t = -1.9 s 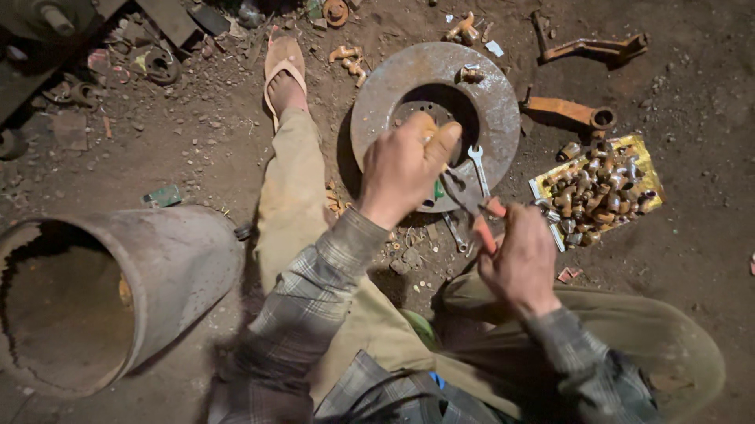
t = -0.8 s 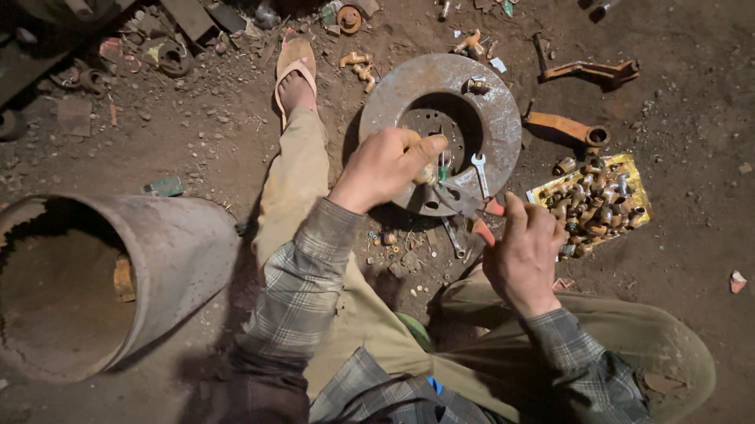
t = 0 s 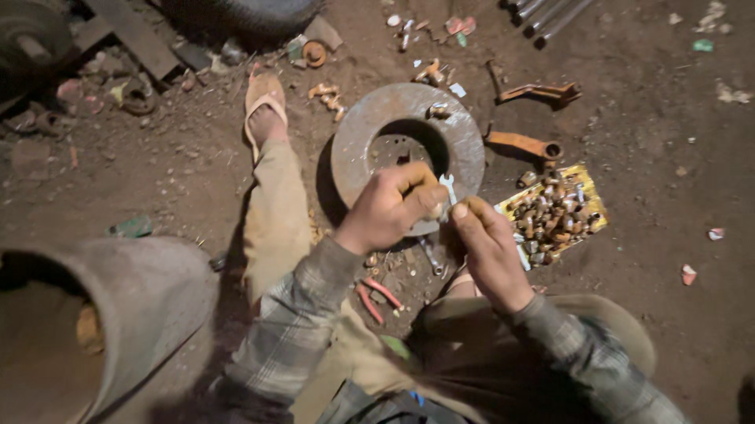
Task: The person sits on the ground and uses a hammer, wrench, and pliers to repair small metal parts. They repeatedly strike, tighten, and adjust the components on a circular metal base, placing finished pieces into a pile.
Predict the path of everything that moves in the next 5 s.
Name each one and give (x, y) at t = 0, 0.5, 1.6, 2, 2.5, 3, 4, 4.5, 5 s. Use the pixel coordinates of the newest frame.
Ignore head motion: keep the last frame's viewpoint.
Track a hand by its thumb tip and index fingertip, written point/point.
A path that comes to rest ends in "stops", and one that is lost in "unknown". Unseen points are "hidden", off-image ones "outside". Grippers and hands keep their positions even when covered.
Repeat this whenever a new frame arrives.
small brass valve fitting: (436, 208) (454, 202) (445, 205) (445, 207) (442, 211) (441, 210) (425, 228) (439, 224) (436, 222)
left hand: (442, 187)/(432, 198) (464, 177)/(444, 180) (448, 180)/(437, 198) (450, 184)/(437, 198) (447, 186)/(432, 200) (442, 186)/(420, 200) (430, 203)/(411, 223) (445, 209)/(430, 214) (442, 196)/(429, 202)
right hand: (460, 212)/(449, 228) (472, 201)/(461, 208) (461, 212)/(459, 208) (444, 219)/(457, 199) (443, 222)/(451, 207) (438, 219)/(449, 202) (445, 241)/(440, 224) (448, 224)/(437, 249) (446, 224)/(444, 243)

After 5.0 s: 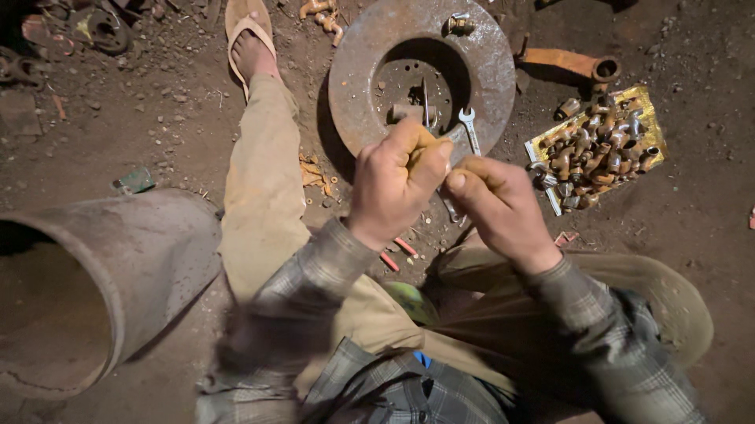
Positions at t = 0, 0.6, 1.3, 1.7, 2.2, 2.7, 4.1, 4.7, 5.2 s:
small brass valve fitting: (441, 174) (417, 163) (424, 175) (429, 181) (437, 182) (445, 186) (455, 194) (451, 177) (461, 180)
left hand: (447, 143)/(432, 150) (406, 126)/(421, 139) (449, 175)/(432, 166) (449, 184)/(438, 178) (457, 181)/(440, 174) (466, 189)/(447, 171) (457, 170)/(455, 178) (454, 189)/(457, 173) (456, 202)/(464, 179)
right hand: (454, 177)/(452, 198) (436, 225)/(442, 216) (459, 236)/(447, 232) (476, 219)/(474, 216) (482, 200)/(475, 190) (477, 207)/(488, 193) (477, 201)/(488, 194) (479, 181)/(472, 195) (492, 174)/(476, 185)

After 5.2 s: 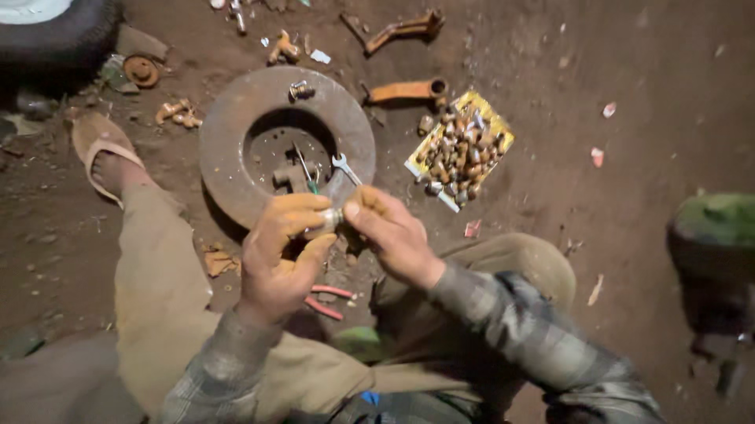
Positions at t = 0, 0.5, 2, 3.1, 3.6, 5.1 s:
small brass valve fitting: (326, 220) (468, 160) hidden hidden (269, 312) (288, 353)
left hand: (328, 241)/(321, 220) (355, 232)/(347, 202) outside (209, 378)/(192, 377) (266, 348)/(238, 311) (293, 380)/(269, 345)
right hand: (350, 206)/(346, 219) (462, 165)/(474, 157) (489, 273)/(487, 255) (332, 275)/(326, 263) (313, 305)/(303, 299) (332, 342)/(324, 329)

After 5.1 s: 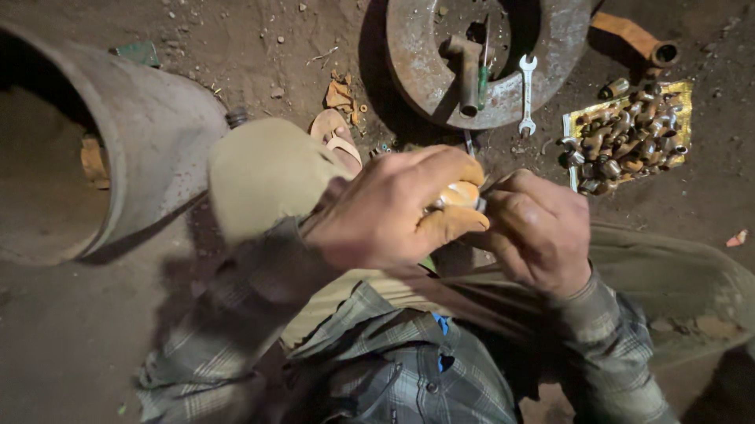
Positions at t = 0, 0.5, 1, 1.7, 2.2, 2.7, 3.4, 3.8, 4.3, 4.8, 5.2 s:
red-handled pliers: (409, 213) (409, 213) (393, 151) (539, 222) (521, 177) (492, 166) (503, 146) (481, 149) (483, 150) (518, 132) (564, 81)
small brass valve fitting: (460, 198) (332, 142) (342, 122) (426, 59) (438, 44) (442, 46) (447, 74) (417, 105) (417, 115) (398, 94) (425, 108)
left hand: (480, 222)/(475, 174) (355, 144)/(340, 110) (358, 114)/(368, 85) (437, 1)/(446, 26) (481, 40)/(457, 39) (472, 25)/(454, 22) (427, 88)/(455, 33) (430, 75)/(399, 91) (429, 85)/(404, 105) (400, 57)/(397, 88) (421, 90)/(412, 115)
right hand: (490, 218)/(493, 201) (393, 199)/(406, 173) (393, 183)/(397, 173) (475, 238)/(450, 201) (479, 239)/(449, 201) (468, 212)/(461, 163) (499, 166)/(514, 123) (486, 162)/(508, 125) (492, 162)/(513, 123) (515, 144)/(542, 95) (537, 102)/(570, 92)

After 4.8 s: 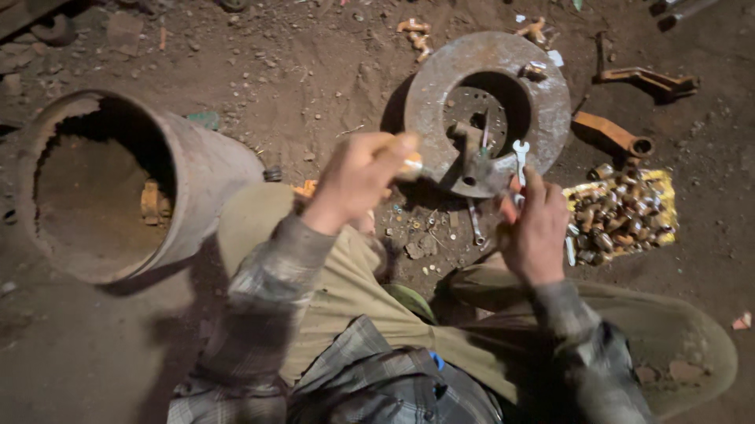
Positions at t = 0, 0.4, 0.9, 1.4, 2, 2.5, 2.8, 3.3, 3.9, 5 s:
red-handled pliers: (508, 203) (552, 165) (537, 156) (546, 154) stops
small brass valve fitting: (408, 166) (428, 177) (465, 165) (488, 180) (478, 189) (484, 190) (487, 192) (495, 193) (478, 201) (482, 213)
left hand: (411, 141)/(408, 161) (425, 165)/(418, 183) (466, 155)/(461, 171) (494, 179)/(478, 178) (476, 179)/(472, 178) (484, 174)/(481, 182) (492, 175)/(485, 181) (500, 184)/(484, 183) (494, 207)/(478, 191) (489, 201)/(470, 203)
right hand: (508, 213)/(529, 175) (531, 180)/(560, 175) (544, 129)/(542, 131) (515, 188)/(507, 196) (501, 203)/(501, 198) (533, 205)/(536, 196) (510, 207)/(515, 187) (500, 208)/(510, 191) (506, 214)/(495, 217) (489, 232)/(503, 218)

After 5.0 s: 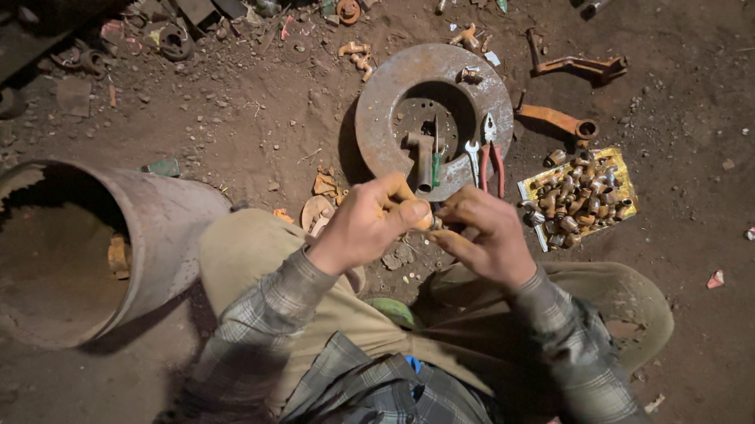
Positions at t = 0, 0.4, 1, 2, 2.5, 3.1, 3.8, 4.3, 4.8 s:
small brass valve fitting: (425, 220) (423, 217) (397, 201) (422, 216) (422, 214) (423, 217) (427, 218) (429, 220) (420, 220)
left hand: (424, 209)/(412, 212) (420, 205)/(410, 210) (395, 186)/(394, 198) (416, 209)/(410, 210) (430, 215)/(415, 204) (432, 221)/(415, 206) (438, 229)/(421, 205) (438, 232)/(426, 204) (426, 225)/(418, 207)
right hand: (436, 237)/(446, 221) (442, 233)/(452, 221) (448, 219)/(463, 208) (453, 229)/(446, 218) (451, 226)/(454, 215) (448, 231)/(453, 221) (453, 224)/(449, 221) (464, 210)/(450, 228) (450, 223)/(448, 234)

